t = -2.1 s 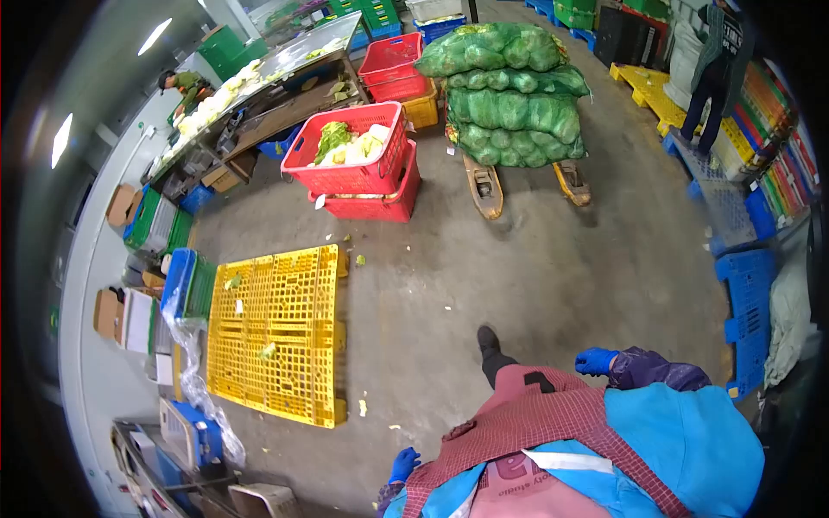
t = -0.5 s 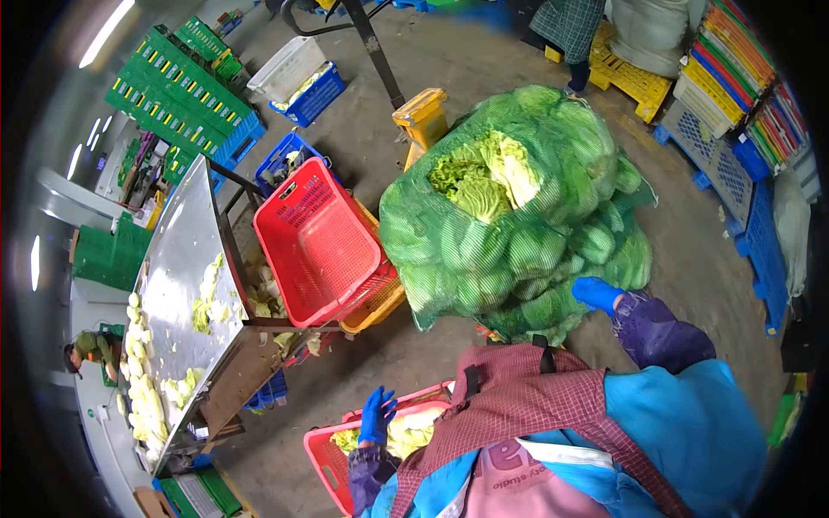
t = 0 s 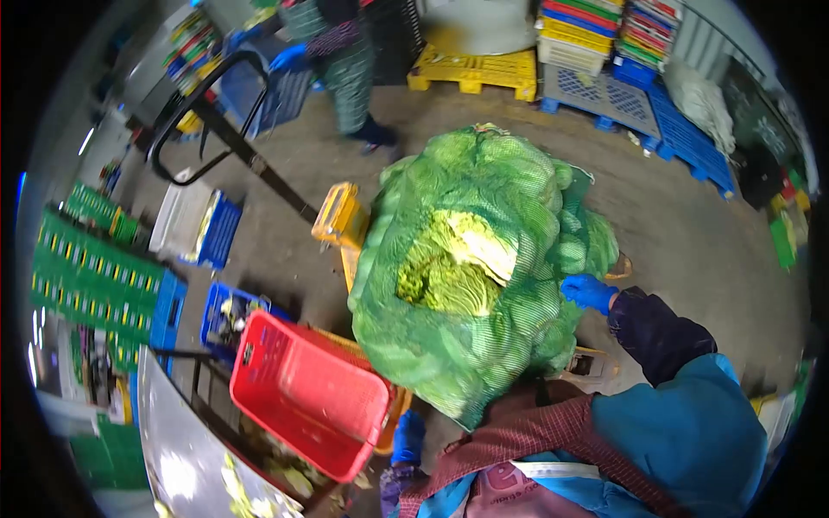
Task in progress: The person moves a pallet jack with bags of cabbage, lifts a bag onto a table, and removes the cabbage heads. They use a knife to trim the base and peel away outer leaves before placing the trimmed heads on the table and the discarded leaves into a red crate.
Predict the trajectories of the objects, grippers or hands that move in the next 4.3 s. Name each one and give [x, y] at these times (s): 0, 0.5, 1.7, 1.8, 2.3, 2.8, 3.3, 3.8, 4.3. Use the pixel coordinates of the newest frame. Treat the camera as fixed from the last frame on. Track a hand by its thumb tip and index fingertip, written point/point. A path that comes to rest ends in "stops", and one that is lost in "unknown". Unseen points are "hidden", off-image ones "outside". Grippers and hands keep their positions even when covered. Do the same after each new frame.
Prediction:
full green mesh bag of cabbage: [456, 272] [457, 256] [460, 270] [460, 282] [461, 277] [420, 339] [339, 412] outside outside
left hand: [406, 423]/[409, 416] [413, 380]/[427, 370] [406, 375]/[413, 366] [402, 378]/[409, 368] [366, 360]/[386, 359] [318, 412]/[335, 413] outside unknown
right hand: [564, 292]/[563, 295] [505, 150]/[508, 143] [516, 129]/[523, 119] [515, 131]/[517, 124] [549, 138]/[549, 134] [584, 212]/[583, 211] [584, 238]/[582, 233] [143, 451]/[138, 416] [144, 429]/[146, 420]

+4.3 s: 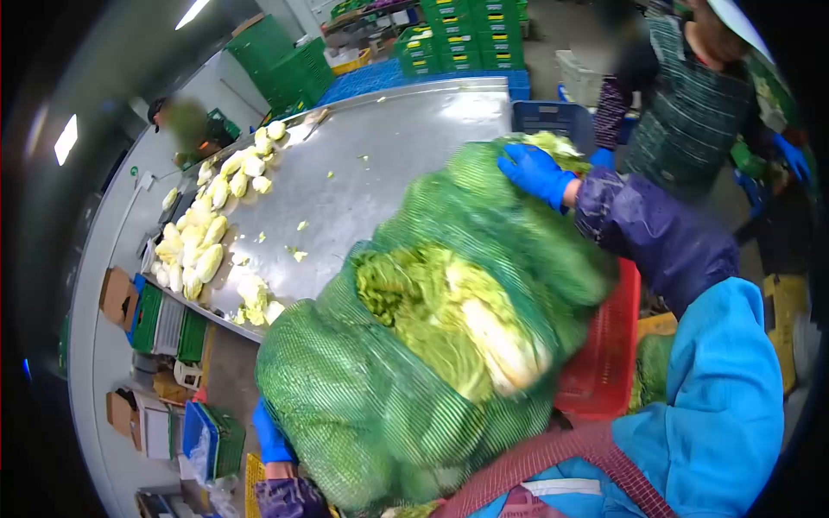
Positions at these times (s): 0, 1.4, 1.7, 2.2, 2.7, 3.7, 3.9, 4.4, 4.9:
full green mesh bag of cabbage: [434, 324] [401, 223] [398, 203] [380, 115] stops
loose green mesh bag of cabbage: [701, 341] [701, 341] [701, 341] [701, 341] [701, 341] [692, 400] [699, 405] [692, 414] [368, 275]
left hand: [264, 392]/[276, 384] [288, 296]/[268, 284] [279, 253]/[268, 245] [313, 204]/[297, 188] unknown
right hand: [498, 160]/[504, 157] [447, 242]/[451, 205] [418, 190]/[419, 165] [393, 227]/[400, 199] unknown

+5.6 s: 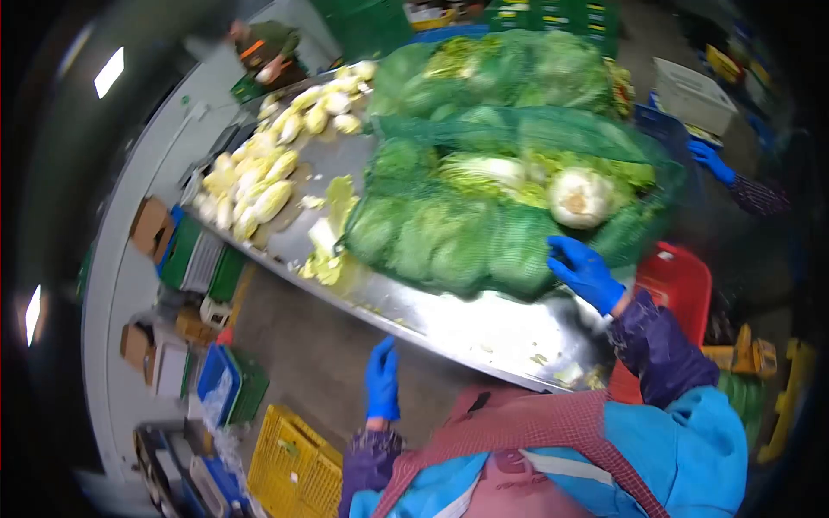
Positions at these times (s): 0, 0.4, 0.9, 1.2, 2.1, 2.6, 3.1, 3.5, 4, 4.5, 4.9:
loose green mesh bag of cabbage: [505, 201] [471, 193] [446, 193] [450, 185] [545, 204] stops
curved knife: [269, 251] [269, 251] [260, 240] [266, 234] [592, 349] [600, 388] [629, 354] [626, 356] [617, 327] [603, 323] [654, 340]
napa cabbage head: [583, 197] [583, 197] [583, 197] [583, 197] [578, 205] [538, 143] [541, 274] [535, 321] [555, 317] [555, 321] [519, 290]
left hand: [395, 354]/[393, 342] [325, 280]/[318, 273] [284, 256]/[277, 247] [271, 231]/[273, 232] [560, 237]/[585, 179] [518, 172]/[510, 102] [557, 320]/[580, 229] [536, 343]/[569, 282] [562, 340]/[577, 274] [565, 343]/[579, 280] [520, 295]/[519, 262]
right hand: [550, 268]/[550, 247] [534, 285]/[541, 243] [487, 272]/[506, 238] [474, 273]/[492, 237] [574, 341]/[572, 337] [564, 386]/[574, 378] [599, 372]/[601, 362] [600, 373]/[603, 363] [599, 350]/[599, 340] [591, 337]/[590, 336] [638, 361]/[642, 354]

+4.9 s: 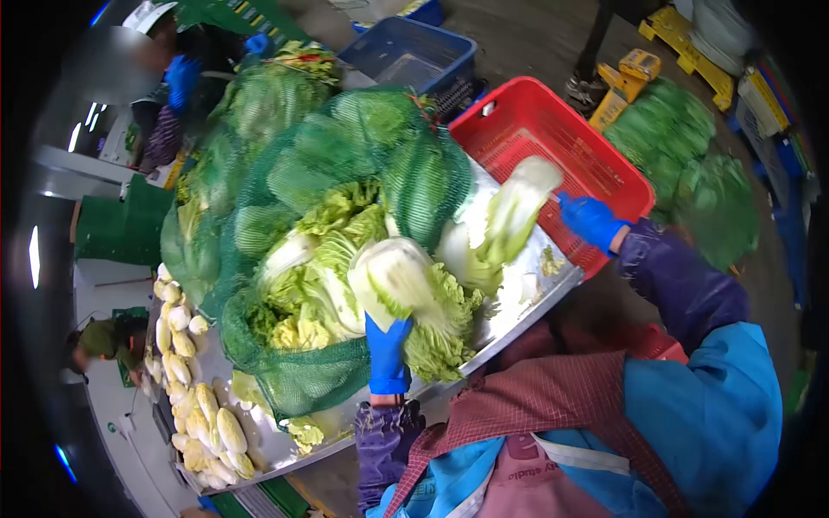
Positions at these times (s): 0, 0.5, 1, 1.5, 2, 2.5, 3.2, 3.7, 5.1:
curved knife: [547, 194] [458, 231] [477, 238] [477, 261] [453, 309] [466, 340] [430, 271] [413, 272] [431, 257]
napa cabbage head: [412, 300] [425, 306] [430, 305] [431, 307] [432, 335] [458, 349] [427, 338] [415, 340] [419, 327]
cut cabbage base with leaf: [525, 194] [548, 179] stops
left hand: [409, 317]/[383, 291] [401, 317]/[371, 288] [359, 315]/[328, 295] [451, 322]/[385, 272] [432, 355]/[402, 304] [465, 378]/[438, 320] [424, 356]/[398, 309] [348, 330]/[389, 293] [388, 327]/[388, 299]
right hand: [556, 219]/[553, 209] [446, 295]/[434, 259] [473, 292]/[451, 259] [481, 269]/[458, 231] [493, 299]/[484, 291] [496, 308]/[499, 304] [460, 308]/[436, 266] [427, 335]/[411, 289] [441, 325]/[424, 268]

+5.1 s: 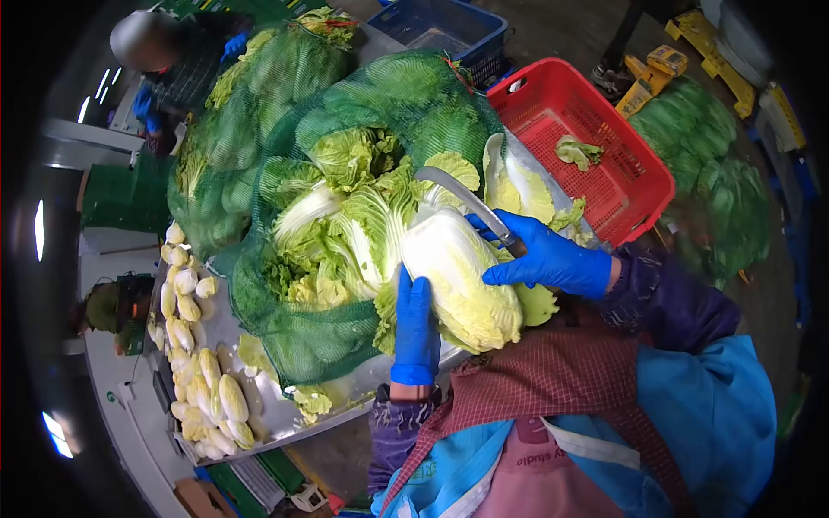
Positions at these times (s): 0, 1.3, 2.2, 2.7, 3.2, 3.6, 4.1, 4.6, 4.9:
curved knife: [477, 207] [522, 181] [422, 181] [254, 331] [362, 254] [484, 247] [474, 197] [368, 235] [435, 108]
napa cabbage head: [460, 280] [424, 301] [377, 331] [295, 319] [218, 353] [203, 326] stops
large napa cabbage head: [373, 231] [373, 231] [373, 231] [373, 231] [373, 231] [373, 231] [389, 231] [356, 240] [383, 235]
bunch of loose cabbage leaves: [531, 201] [518, 240] [473, 260] [418, 249] [418, 249] [486, 230] [528, 190] [527, 202] [527, 202]
left hand: [423, 281]/[419, 255] [369, 301]/[423, 253] [320, 317]/[359, 281] [242, 374]/[256, 339] [204, 371]/[206, 357] [219, 299]/[222, 277] [385, 241]/[366, 239] [410, 289]/[362, 273] [455, 306]/[398, 259]
right hand: [486, 278]/[467, 219] [513, 211]/[508, 170] [435, 235]/[425, 188] [286, 376]/[273, 340] [372, 290]/[379, 279] [478, 264]/[477, 267] [473, 192]/[473, 181] [395, 266]/[390, 236] [433, 211]/[426, 177]

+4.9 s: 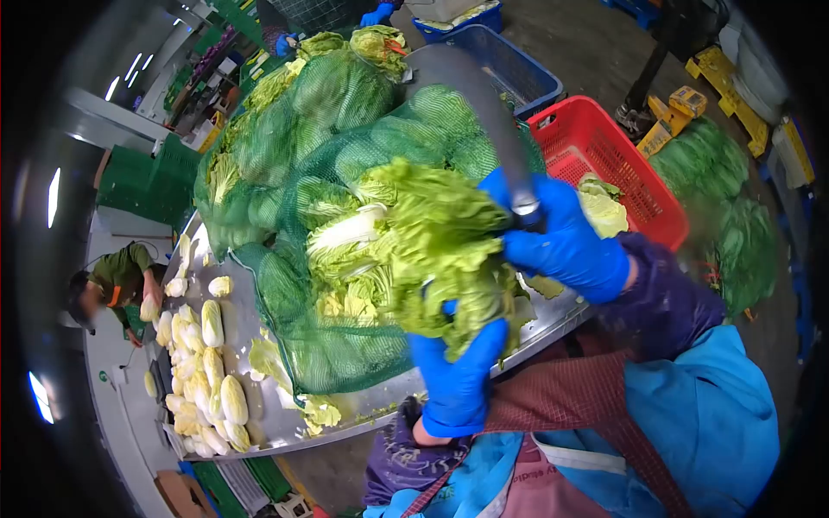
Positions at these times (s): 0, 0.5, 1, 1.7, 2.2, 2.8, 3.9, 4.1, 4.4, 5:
curved knife: [505, 142] [651, 144] [582, 237] [542, 257] [547, 257] [562, 206] [501, 203] [499, 263] [557, 199] [499, 362]
large napa cabbage head: [447, 253] [513, 283] [489, 298] [480, 289] [498, 285] [493, 236] [431, 278] [448, 311] [459, 347] [499, 362]
bunch of loose cabbage leaves: [598, 207] [604, 225] [592, 213] [592, 213] [592, 213] [592, 213] [592, 213] [592, 213] [563, 246] [580, 222]
left hand: [504, 323]/[452, 277] [483, 267]/[486, 216] [445, 322]/[451, 302] [441, 303]/[452, 291] [484, 301]/[464, 273] [481, 272]/[472, 256] [328, 330]/[336, 268] [389, 331]/[404, 304] [415, 358]/[425, 326] [491, 394]/[487, 317]
right hand: [495, 235]/[490, 203] [630, 179]/[633, 162] [578, 270]/[580, 251] [549, 278]/[548, 264] [542, 275]/[537, 253] [570, 229]/[560, 187] [511, 285]/[478, 219] [512, 319]/[494, 274] [557, 227]/[549, 206] [544, 312]/[530, 304]

